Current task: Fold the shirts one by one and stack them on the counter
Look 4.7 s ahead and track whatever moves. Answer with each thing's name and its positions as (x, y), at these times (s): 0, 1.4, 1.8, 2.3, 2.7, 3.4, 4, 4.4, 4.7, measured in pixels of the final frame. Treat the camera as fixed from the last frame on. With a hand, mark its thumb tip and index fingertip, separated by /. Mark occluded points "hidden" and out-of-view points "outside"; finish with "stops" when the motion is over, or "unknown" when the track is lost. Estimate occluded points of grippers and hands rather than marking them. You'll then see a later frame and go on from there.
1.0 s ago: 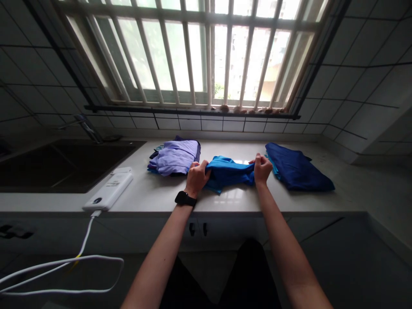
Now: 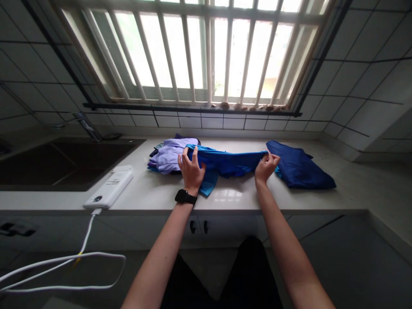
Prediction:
bright blue marathon T-shirt: (225, 164) (239, 172) (241, 170) (232, 187) (238, 205) (225, 194) (226, 181) (242, 190) (240, 216)
left hand: (202, 162)/(197, 147) (196, 193)/(194, 194) (242, 177)/(233, 159) (202, 154)/(200, 159) unknown
right hand: (267, 154)/(262, 150) (298, 133)/(289, 133) (262, 107)/(254, 107) (267, 121)/(261, 129) (264, 154)/(259, 154) (276, 168)/(275, 171) (283, 119)/(282, 129) (259, 129)/(249, 130) (263, 108)/(231, 111)

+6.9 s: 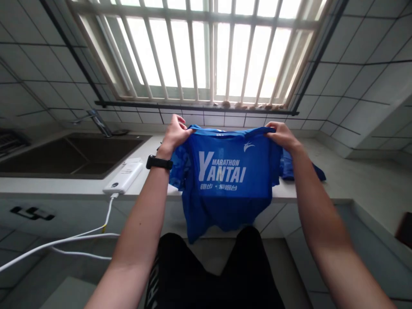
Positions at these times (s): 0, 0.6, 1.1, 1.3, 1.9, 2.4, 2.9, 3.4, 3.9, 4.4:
bright blue marathon T-shirt: (227, 178) (222, 187) (220, 188) (219, 188) (220, 188) (217, 188) (217, 188) (221, 187) stops
left hand: (197, 130)/(186, 121) (201, 160)/(205, 158) (210, 165)/(211, 157) (209, 165)/(211, 158) (210, 166)/(212, 163) stops
right hand: (261, 135)/(262, 131) (227, 166)/(226, 160) (230, 161)/(232, 155) (240, 159)/(240, 155) (278, 161)/(278, 163) (264, 165)/(261, 170) (252, 175)/(247, 172) (246, 167)/(247, 161) (253, 174)/(253, 168) (251, 167)/(250, 172)

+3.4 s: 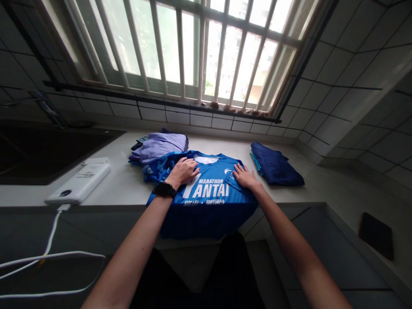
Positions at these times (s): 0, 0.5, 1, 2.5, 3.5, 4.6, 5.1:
left hand: (197, 169)/(198, 168) (198, 171)/(199, 166) (198, 171)/(199, 167) (197, 171)/(198, 166) (197, 171)/(198, 167) (199, 173)/(200, 165) (207, 177)/(207, 169)
right hand: (233, 171)/(234, 165) (240, 179)/(240, 173) (239, 172)/(237, 177) (238, 167)/(243, 162) (228, 170)/(231, 164) (224, 172)/(227, 164) (226, 169)/(228, 162)

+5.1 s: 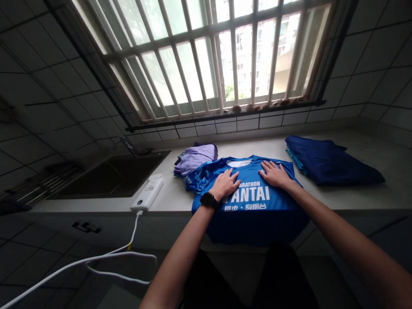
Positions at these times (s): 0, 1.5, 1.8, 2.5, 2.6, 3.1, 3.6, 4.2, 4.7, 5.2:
left hand: (239, 181)/(238, 173) (195, 181)/(187, 176) (196, 179)/(186, 175) (204, 166)/(200, 164) (209, 166)/(204, 160) (221, 193)/(221, 181) (225, 184)/(223, 184) (227, 174)/(227, 173) (226, 166)/(225, 162) (224, 169)/(225, 159)
right hand: (259, 171)/(260, 163) (244, 172)/(241, 168) (246, 171)/(240, 167) (246, 172)/(240, 168) (246, 172)/(240, 168) (246, 172)/(240, 168) (245, 172)/(240, 168) (244, 174)/(238, 169) (260, 160)/(259, 151) (260, 164)/(257, 158)

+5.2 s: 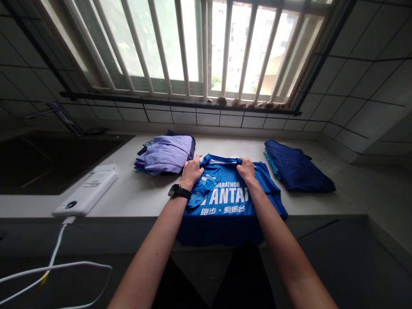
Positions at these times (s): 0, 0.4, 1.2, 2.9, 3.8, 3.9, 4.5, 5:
bright blue marathon T-shirt: (229, 200) (227, 200) (228, 205) (223, 188) (227, 194) stops
left hand: (201, 167)/(203, 155) (197, 159)/(205, 161) (216, 182)/(213, 177) (210, 160)/(215, 162) (197, 214)/(205, 211) (193, 215)/(202, 214) (209, 186)/(210, 181) (209, 185)/(210, 181)
right hand: (239, 165)/(237, 158) (242, 159)/(239, 156) (252, 193)/(240, 188) (246, 166)/(238, 165) (252, 187)/(252, 179) (252, 186)/(250, 183) (279, 185)/(270, 187) (258, 214)/(249, 204)

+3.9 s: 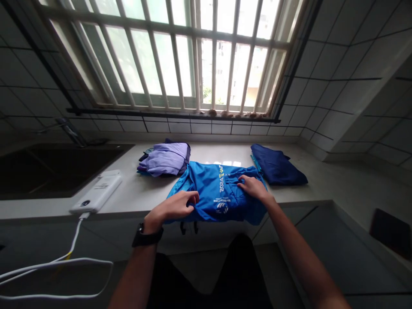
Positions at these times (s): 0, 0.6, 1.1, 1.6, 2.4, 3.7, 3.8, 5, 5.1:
left hand: (189, 207)/(197, 206) (203, 185)/(204, 181) (203, 184)/(204, 181) (203, 183)/(204, 181) (194, 172)/(199, 172) (202, 195)/(201, 184) (203, 195)/(202, 185) (183, 209)/(200, 203) (181, 209)/(197, 206)
right hand: (239, 183)/(238, 181) (261, 180)/(254, 183) (244, 205)/(237, 197) (246, 188)/(243, 187) (232, 167)/(231, 162) (225, 171)/(229, 166) (224, 172)/(227, 165) (235, 212)/(222, 207) (236, 211)/(223, 207)

